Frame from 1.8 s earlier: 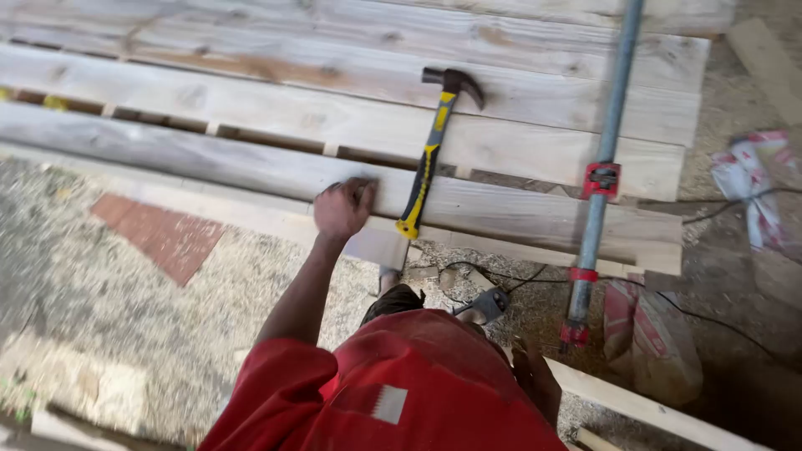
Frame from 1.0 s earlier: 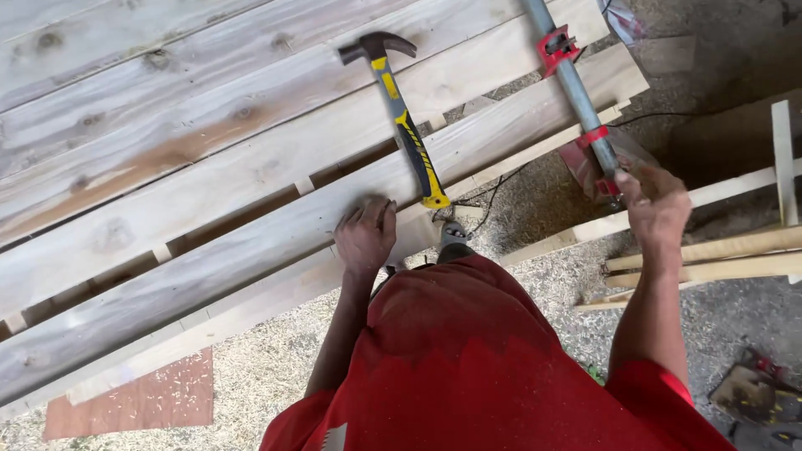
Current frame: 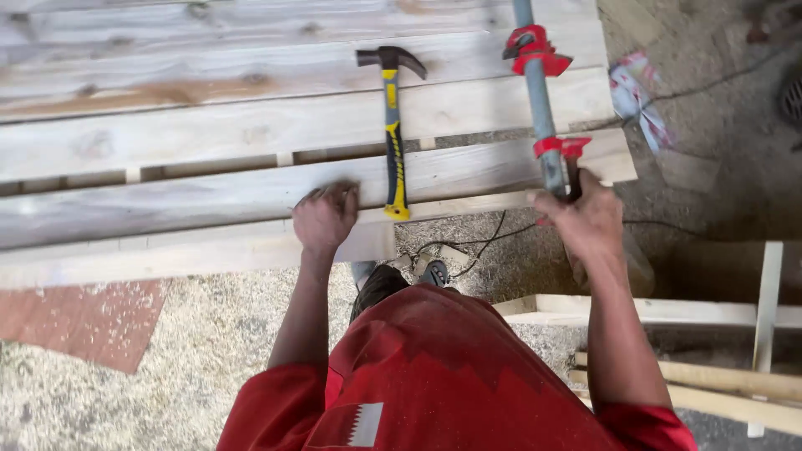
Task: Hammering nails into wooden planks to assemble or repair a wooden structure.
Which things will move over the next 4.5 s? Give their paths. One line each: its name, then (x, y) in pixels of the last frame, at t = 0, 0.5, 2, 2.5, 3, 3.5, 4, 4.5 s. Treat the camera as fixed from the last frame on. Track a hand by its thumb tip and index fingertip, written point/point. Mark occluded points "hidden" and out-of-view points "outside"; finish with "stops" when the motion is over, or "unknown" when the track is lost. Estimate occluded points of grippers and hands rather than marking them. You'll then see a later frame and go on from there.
yellow and grey claw hammer: (393, 123) (393, 123) hidden (182, 104) (194, 111) (194, 113) (193, 101) (172, 97)
pale wooden plank: (113, 143) (113, 143) outside outside outside (2, 127) (25, 129) (23, 127)
left hand: (351, 187)/(349, 185) (227, 271)/(233, 263) outside outside outside outside outside outside
right hand: (530, 193)/(547, 180) (553, 178)/(571, 182) unknown

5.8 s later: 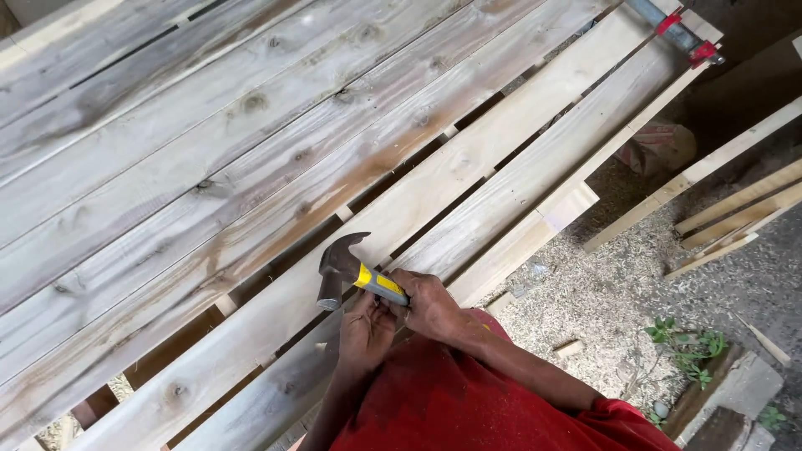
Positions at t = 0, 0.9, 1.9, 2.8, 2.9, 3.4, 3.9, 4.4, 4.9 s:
yellow and grey claw hammer: (396, 296) (414, 273) (459, 255) (441, 265) (450, 263) (461, 268) (455, 267) stops
small metal nail: hidden (398, 279) (370, 230) stops
left hand: (370, 288)/(379, 279) (387, 278)/(390, 275) (367, 235)/(362, 235) (368, 235)/(364, 235) (368, 234)/(364, 234) (354, 279)/(295, 243) (352, 276)/(299, 245) stops
right hand: (391, 302)/(388, 286) (400, 281)/(406, 278) (452, 270)/(451, 260) (443, 279)/(460, 282) (443, 275)/(457, 272) (453, 277)/(460, 278) (447, 276)/(455, 278) (444, 277)/(453, 277) (453, 278)/(466, 276)

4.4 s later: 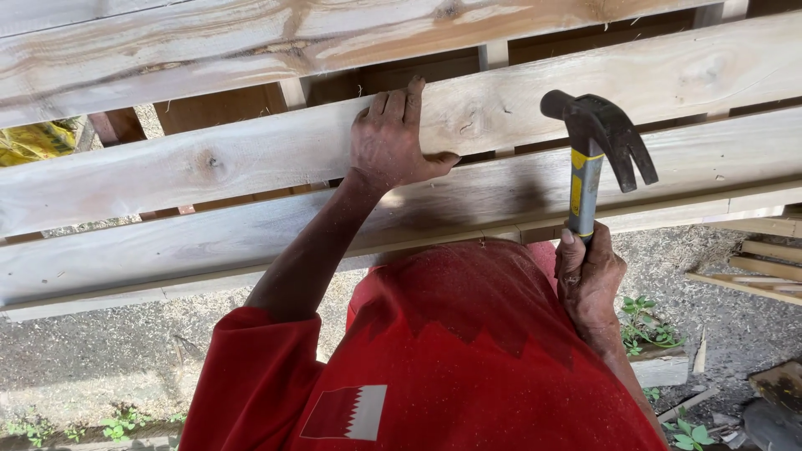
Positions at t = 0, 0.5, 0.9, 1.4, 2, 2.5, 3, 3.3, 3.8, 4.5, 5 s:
yellow and grey claw hammer: (581, 223) (576, 212) (597, 246) (564, 167) (558, 170) (541, 156) (582, 122) (583, 96) (648, 109) (583, 96) (631, 115)
small metal nail: hidden hidden hidden hidden hidden hidden (529, 148) (518, 89) outside outside outside
left hand: (454, 154)/(415, 79) (454, 156)/(415, 80) (451, 155)/(414, 78) (449, 154)/(411, 75) (505, 161)/(517, 140) (476, 145)/(488, 128) (526, 160)/(534, 137) (529, 133)/(539, 89) outside outside outside
right hand: (567, 230)/(570, 230) (568, 230)/(580, 232) (584, 258)/(591, 242) (556, 200)/(571, 205) (514, 197)/(536, 189) (507, 174)/(521, 168) (539, 142)/(554, 135) (542, 118)/(557, 120) (604, 128)/(611, 132) (558, 113)/(571, 105) (609, 114)/(626, 81)

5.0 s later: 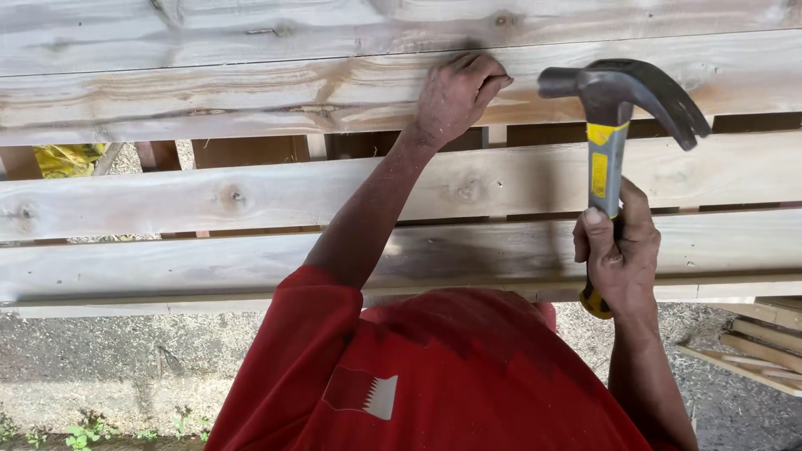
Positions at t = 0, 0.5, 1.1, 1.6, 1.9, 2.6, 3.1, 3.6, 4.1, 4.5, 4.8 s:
yellow and grey claw hammer: (603, 207) (582, 174) (670, 193) (697, 209) (712, 218) (712, 218) (712, 218) (712, 218) (712, 218) (710, 239) (609, 226)
small metal nail: (510, 79) (513, 97) (502, 94) stops
left hand: (510, 79)/(498, 78) (508, 91)/(498, 91) (436, 139)/(426, 81) (335, 126)/(334, 72) (375, 148)/(340, 61) (365, 152)/(326, 63) (359, 149)/(314, 69) (355, 146)/(314, 68) (390, 145)/(348, 50) (456, 143)/(431, 56) (457, 140)/(428, 56)
right hand: (582, 206)/(598, 180) (562, 180)/(589, 139) (644, 209)/(654, 198) unknown

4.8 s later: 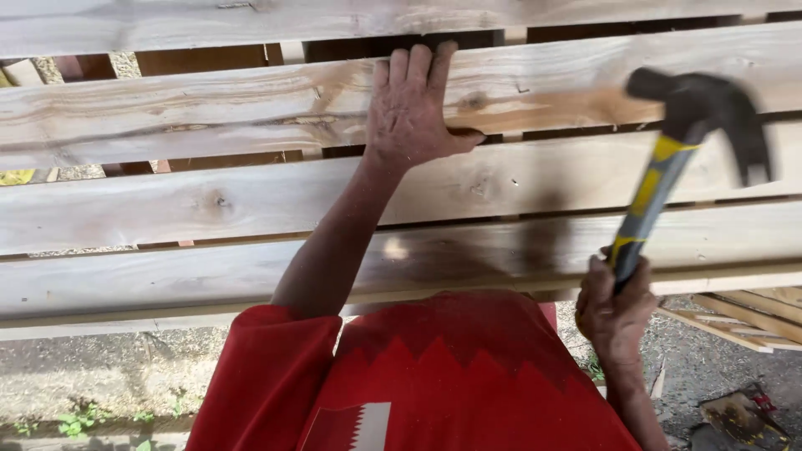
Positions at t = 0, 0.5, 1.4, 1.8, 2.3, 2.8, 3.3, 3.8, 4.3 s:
yellow and grey claw hammer: (633, 232) (576, 231) (599, 203) (588, 219) (635, 216) (635, 216) (635, 216) (630, 203) (652, 68)
small metal nail: hidden hidden hidden hidden hidden (541, 146) (556, 102) outside outside
left hand: (472, 137)/(443, 42) (475, 139)/(448, 41) (475, 139)/(442, 44) (479, 140)/(444, 43) (510, 176)/(523, 163) (500, 133)/(513, 117) (545, 95)/(550, 95) outside outside
right hand: (598, 260)/(603, 256) (559, 266)/(578, 270) (561, 234)/(568, 239) (556, 240)/(557, 254) (610, 227)/(633, 218) (554, 156)/(553, 151) (580, 147)/(584, 148) (600, 212)/(612, 209) (637, 61)/(673, 21)

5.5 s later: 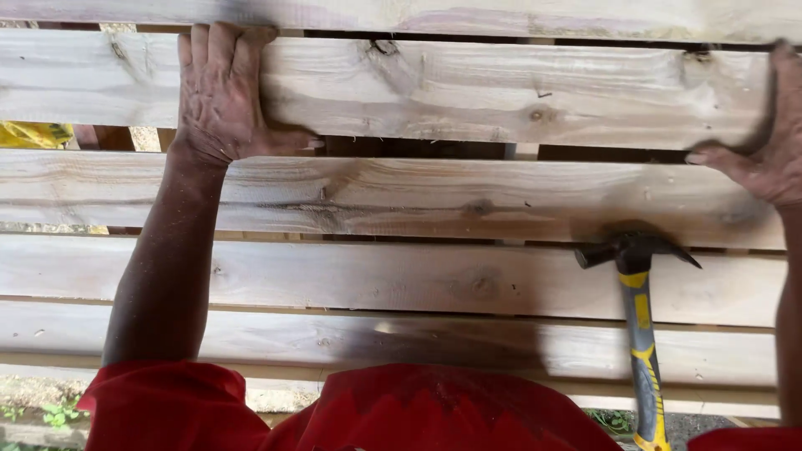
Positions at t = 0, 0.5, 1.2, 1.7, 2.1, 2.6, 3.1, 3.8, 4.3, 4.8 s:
yellow and grey claw hammer: (643, 345) (643, 345) (643, 345) (643, 345) (643, 345) (643, 345) (643, 345) (643, 345) (620, 352) (667, 284)
greyish wooden plank with dark knots: (536, 98) (536, 108) (532, 117) (531, 113) (529, 126) (534, 112) (536, 115) (534, 113) (532, 123) (532, 123)
left hand: (312, 143)/(265, 37) (312, 150)/(261, 54) (317, 156)/(258, 54) (318, 162)/(255, 53) (317, 166)/(263, 60) (322, 151)/(260, 56) (318, 155)/(261, 55) (320, 157)/(262, 59) (417, 64)/(383, 6) (447, 55)/(446, 7)

